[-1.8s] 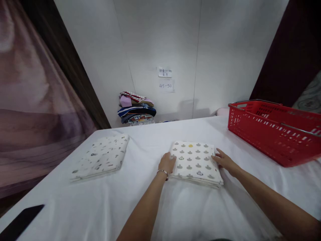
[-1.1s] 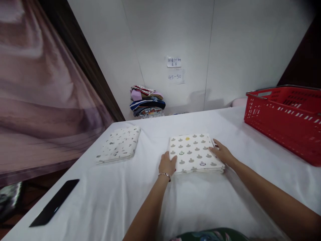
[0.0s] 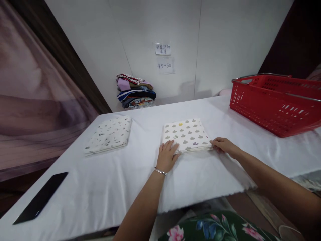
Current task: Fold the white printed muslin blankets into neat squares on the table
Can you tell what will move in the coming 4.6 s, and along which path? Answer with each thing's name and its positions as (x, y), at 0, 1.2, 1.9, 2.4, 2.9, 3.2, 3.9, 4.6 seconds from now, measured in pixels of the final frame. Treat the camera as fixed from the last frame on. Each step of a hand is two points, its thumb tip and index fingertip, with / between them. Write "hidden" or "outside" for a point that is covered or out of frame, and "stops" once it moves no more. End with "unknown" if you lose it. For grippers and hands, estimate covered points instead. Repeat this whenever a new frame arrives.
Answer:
left hand: (179, 154)/(179, 145) (191, 151)/(191, 148) (196, 151)/(194, 146) (195, 149)/(194, 146) (193, 149)/(194, 147) (190, 150)/(193, 147) (178, 152)/(181, 147) (188, 151)/(187, 147)
right hand: (210, 141)/(213, 146) (208, 147)/(203, 147) (210, 146)/(203, 145) (206, 147)/(202, 146) (205, 147)/(201, 146) (208, 147)/(202, 145) (209, 147)/(202, 146) (198, 149)/(193, 146)

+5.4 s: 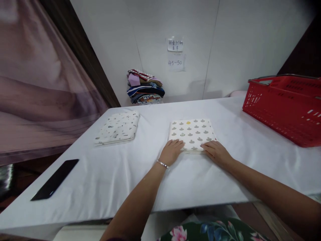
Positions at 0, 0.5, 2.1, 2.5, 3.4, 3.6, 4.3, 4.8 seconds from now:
left hand: (181, 150)/(185, 145) (196, 154)/(198, 145) (182, 138)/(179, 131) (175, 127)/(169, 125) unknown
right hand: (205, 150)/(200, 147) (205, 151)/(200, 147) (198, 129)/(200, 123) (198, 130)/(200, 123) (198, 129)/(200, 123) (198, 129)/(200, 123) (199, 125)/(199, 122) (204, 130)/(203, 130)

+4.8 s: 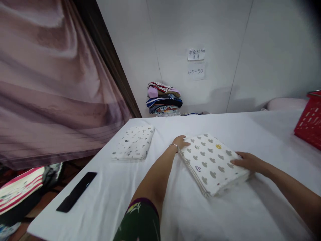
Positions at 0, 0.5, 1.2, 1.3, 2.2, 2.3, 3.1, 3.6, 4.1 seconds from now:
folded white blanket with grey mouse print: (212, 161) (215, 163) (212, 168) (212, 168) (209, 166) (211, 167) (215, 167) (220, 177) (220, 176)
left hand: (190, 144)/(185, 137) (190, 160)/(185, 159) (202, 186)/(197, 186) (203, 189)/(198, 190) (202, 189)/(198, 193) (202, 190)/(198, 193) (203, 191)/(200, 195) (200, 190)/(195, 194) (194, 164)/(192, 169)
right hand: (231, 160)/(229, 157) (234, 165)/(235, 165) (214, 174)/(209, 159) (212, 175)/(208, 161) (194, 158)/(191, 149) (202, 154)/(201, 145) (227, 155)/(233, 147) (238, 170)/(239, 164) (240, 171)/(241, 164)

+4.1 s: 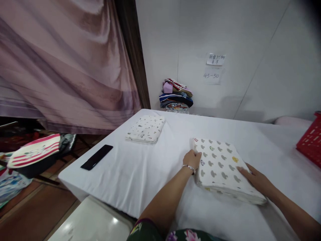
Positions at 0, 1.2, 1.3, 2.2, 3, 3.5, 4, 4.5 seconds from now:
left hand: (200, 153)/(197, 157) (197, 140)/(194, 144) (197, 139)/(195, 144) (198, 159)/(198, 161) (198, 160)/(199, 164) (199, 161)/(194, 153) (200, 161)/(195, 155) (197, 159)/(196, 156)
right hand: (240, 166)/(241, 163) (239, 166)/(239, 163) (239, 166)/(239, 163) (239, 166)/(237, 164) (238, 166)/(239, 164) (207, 182)/(204, 168) (206, 188)/(202, 176) (208, 184)/(203, 178)

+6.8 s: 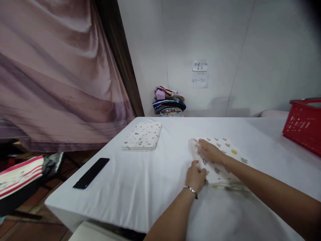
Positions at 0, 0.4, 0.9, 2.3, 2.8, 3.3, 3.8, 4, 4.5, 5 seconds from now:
folded white blanket with grey mouse print: (222, 161) (217, 161) (216, 162) (217, 157) (219, 158) (221, 157) (222, 158) (222, 157) stops
left hand: (203, 170)/(199, 161) (204, 171)/(200, 162) (204, 171)/(200, 162) (202, 170)/(196, 159) (203, 169)/(198, 163) (203, 170)/(201, 169) (196, 160)/(197, 162) (194, 151)/(195, 152) (198, 143)/(195, 145) (196, 143)/(195, 145)
right hand: (200, 148)/(196, 143) (195, 140)/(194, 141) (189, 136)/(195, 141) (214, 155)/(213, 147) (213, 158)/(210, 151) (201, 159)/(196, 158) (201, 161)/(196, 155) (202, 160)/(195, 156) (207, 153)/(202, 151) (205, 154)/(201, 155)

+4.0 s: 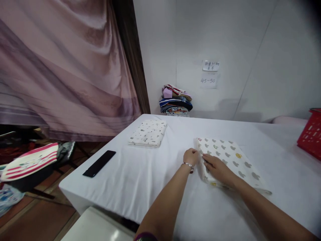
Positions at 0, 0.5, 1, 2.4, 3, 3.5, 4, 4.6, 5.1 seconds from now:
left hand: (198, 153)/(199, 154) (202, 145)/(199, 147) (201, 145)/(199, 146) (203, 143)/(201, 147) (204, 145)/(202, 148) stops
right hand: (205, 163)/(199, 157) (211, 156)/(206, 154) (209, 157)/(205, 158) (209, 161)/(205, 157) (209, 160)/(205, 157) (206, 166)/(202, 161) (206, 179)/(199, 168) (210, 177)/(204, 176) (206, 178)/(201, 176)

